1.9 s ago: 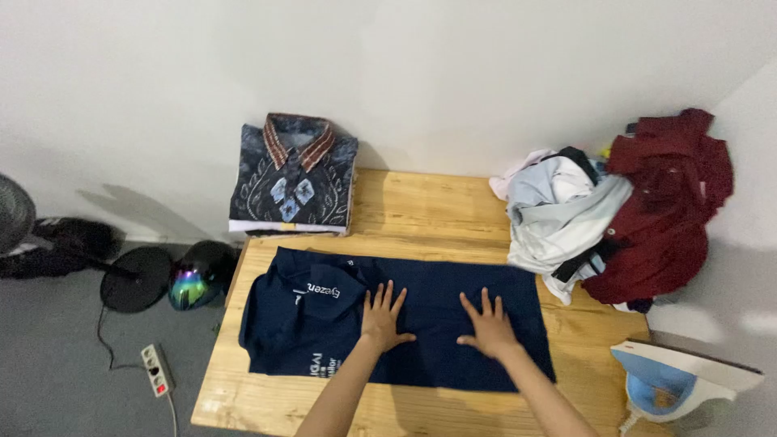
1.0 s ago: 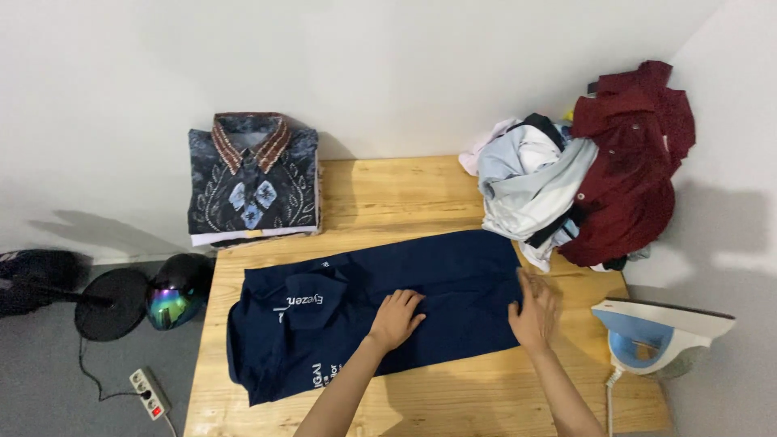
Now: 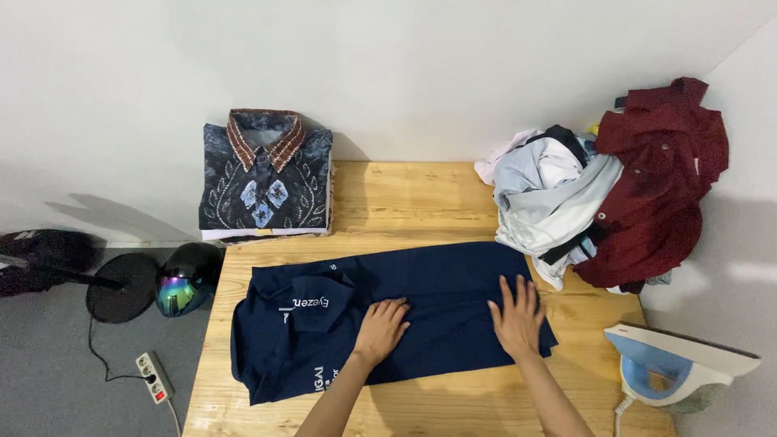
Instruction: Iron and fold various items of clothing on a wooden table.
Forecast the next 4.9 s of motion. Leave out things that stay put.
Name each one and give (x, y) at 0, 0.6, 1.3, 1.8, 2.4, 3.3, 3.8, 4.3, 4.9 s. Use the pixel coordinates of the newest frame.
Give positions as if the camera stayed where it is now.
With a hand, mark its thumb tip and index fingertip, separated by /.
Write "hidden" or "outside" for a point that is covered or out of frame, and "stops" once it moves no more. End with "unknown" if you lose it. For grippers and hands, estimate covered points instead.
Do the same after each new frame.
navy polo shirt with white lettering: (391, 316) (387, 316) (393, 313) (387, 319) (387, 315) (381, 303) stops
blue and white clothes iron: (674, 367) (674, 367) (674, 367) (674, 367) (674, 367) (674, 367) (667, 359) (476, 310) (455, 321)
left hand: (409, 322)/(410, 299) (396, 314)/(390, 300) (399, 321)/(377, 280) (392, 329)/(372, 287) (392, 325)/(371, 283) (454, 317)/(470, 290) (442, 318)/(446, 286) (347, 312)/(350, 292) (345, 307)/(340, 296)
right hand: (491, 302)/(504, 275) (527, 316)/(538, 283) (454, 291)/(465, 262) (513, 238)/(518, 233) (443, 281)/(459, 258) (503, 303)/(519, 274) (656, 366)/(687, 384) (473, 321)/(491, 284) (449, 331)/(459, 298)

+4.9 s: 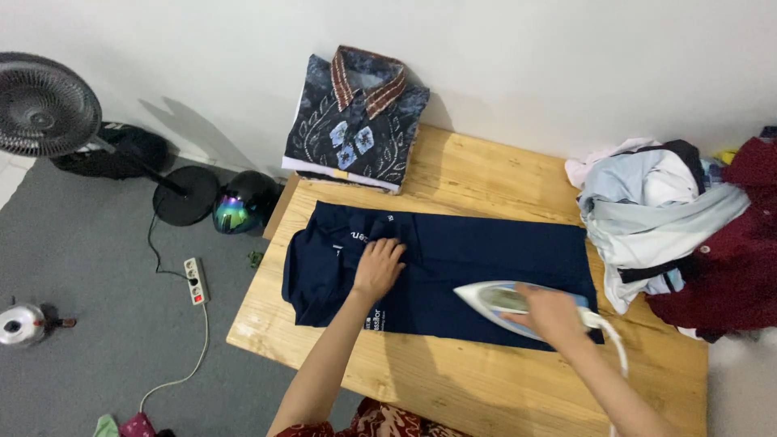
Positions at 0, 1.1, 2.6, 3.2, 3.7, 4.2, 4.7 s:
navy polo shirt with white lettering: (437, 274) (437, 274) (421, 262) (418, 263) (426, 266) stops
blue and white clothes iron: (520, 308) (461, 309) (416, 300) (489, 308) (525, 322) (548, 276) (465, 223)
left hand: (401, 267)/(398, 256) (349, 283)/(355, 257) (290, 281)/(286, 275) (399, 280)/(405, 253) (399, 281)/(405, 255) (423, 261)/(417, 227) (420, 260)/(403, 233)
right hand: (502, 319)/(519, 291) (438, 321)/(459, 290) (405, 303)/(419, 277) (474, 303)/(501, 286) (509, 320)/(534, 304) (531, 275)/(558, 253) (447, 234)/(459, 210)

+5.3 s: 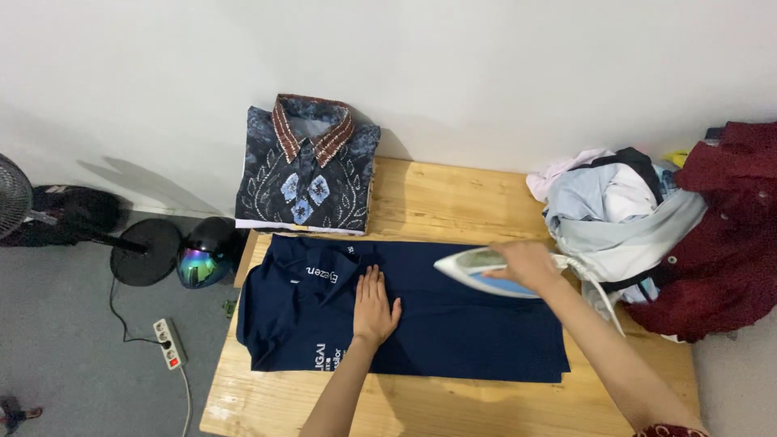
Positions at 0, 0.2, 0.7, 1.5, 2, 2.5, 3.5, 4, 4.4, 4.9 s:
navy polo shirt with white lettering: (403, 308) (403, 308) (403, 308) (403, 308) (403, 308) (413, 308) (415, 299) (417, 295) (412, 300) (410, 296)
blue and white clothes iron: (492, 272) (504, 278) (630, 307) (657, 343) (622, 325) stops
left hand: (398, 300)/(378, 272) (398, 299)/(377, 272) (497, 325)/(498, 291) (499, 333)/(497, 294) (360, 311)/(344, 282) (307, 317)/(292, 295) (324, 271)/(312, 260) (325, 264)/(321, 256) (311, 318)/(309, 291) (305, 290)/(300, 285)
right hand: (481, 280)/(489, 250) (488, 276)/(500, 246) (605, 312)/(624, 301) (613, 358)/(626, 368) (431, 295)/(432, 276) (353, 311)/(341, 303) (370, 255)/(384, 227) (386, 265)/(381, 249) (393, 305)/(379, 282) (396, 285)/(385, 284)

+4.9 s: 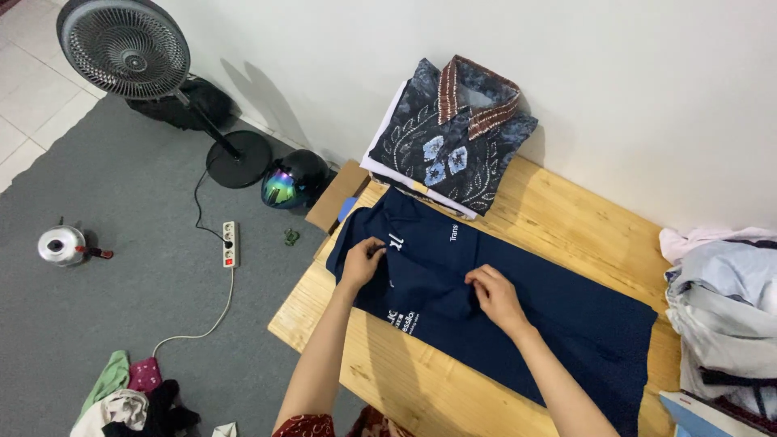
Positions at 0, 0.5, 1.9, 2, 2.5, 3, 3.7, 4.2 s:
navy polo shirt with white lettering: (486, 301) (487, 303) (485, 307) (493, 302) (501, 310) stops
left hand: (384, 251)/(382, 245) (400, 259)/(385, 272) (371, 272)/(365, 258) (375, 276)/(370, 262) (389, 278)/(393, 263) (404, 289)/(390, 268) (398, 281)/(386, 246) (397, 280)/(387, 263)
right hand: (476, 284)/(468, 279) (451, 281)/(470, 271) (508, 317)/(530, 293) (524, 316)/(541, 293) (513, 314)/(518, 282) (471, 311)/(490, 294) (472, 257)/(465, 246) (461, 276)/(462, 267)

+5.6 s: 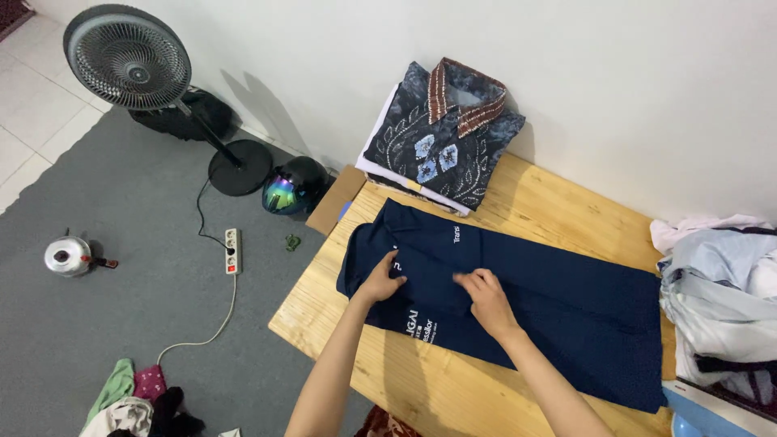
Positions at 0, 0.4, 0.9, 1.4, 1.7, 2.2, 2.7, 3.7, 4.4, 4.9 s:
blue and white clothes iron: (716, 413) (716, 413) (716, 413) (716, 413) (742, 434) (482, 288) (438, 287) (468, 308) (707, 400) outside
left hand: (407, 277)/(398, 249) (403, 271)/(389, 247) (417, 286)/(413, 253) (503, 329)/(511, 295) (500, 329)/(511, 300) (365, 276)/(366, 254) (373, 285)/(365, 273) (371, 292)/(361, 277) (510, 337)/(525, 306) (562, 394)/(574, 351)
right hand: (479, 301)/(457, 267) (473, 290)/(459, 275) (457, 314)/(475, 276) (671, 431)/outside outside (466, 300)/(494, 277) (418, 287)/(442, 270) (446, 310)/(467, 290) (691, 417)/(718, 421) outside

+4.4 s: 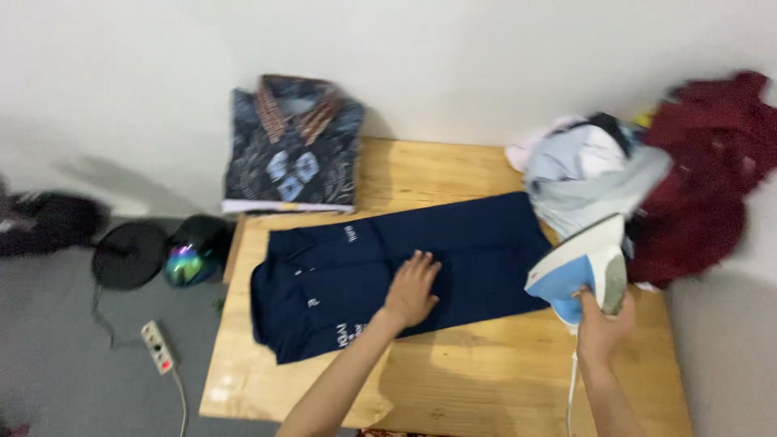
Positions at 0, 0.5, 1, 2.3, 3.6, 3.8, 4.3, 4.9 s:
navy polo shirt with white lettering: (401, 274) (401, 274) (399, 280) (355, 284) (349, 280) (345, 279) (347, 284) (408, 269)
blue and white clothes iron: (583, 269) (652, 315) (613, 299) stops
left hand: (432, 295)/(432, 261) (495, 320)/(491, 278) (517, 309)/(527, 283) (410, 320)/(396, 315) (377, 315)/(341, 275) (394, 282)/(378, 250) (375, 283)/(347, 260) (438, 275)/(415, 243)
right hand: (582, 288)/(602, 281) (636, 324)/(670, 334) (548, 306)/(565, 301) (390, 235)/(396, 227) (391, 217)/(387, 208) (406, 232)/(400, 222) (431, 240)/(445, 221) (524, 265)/(538, 253)

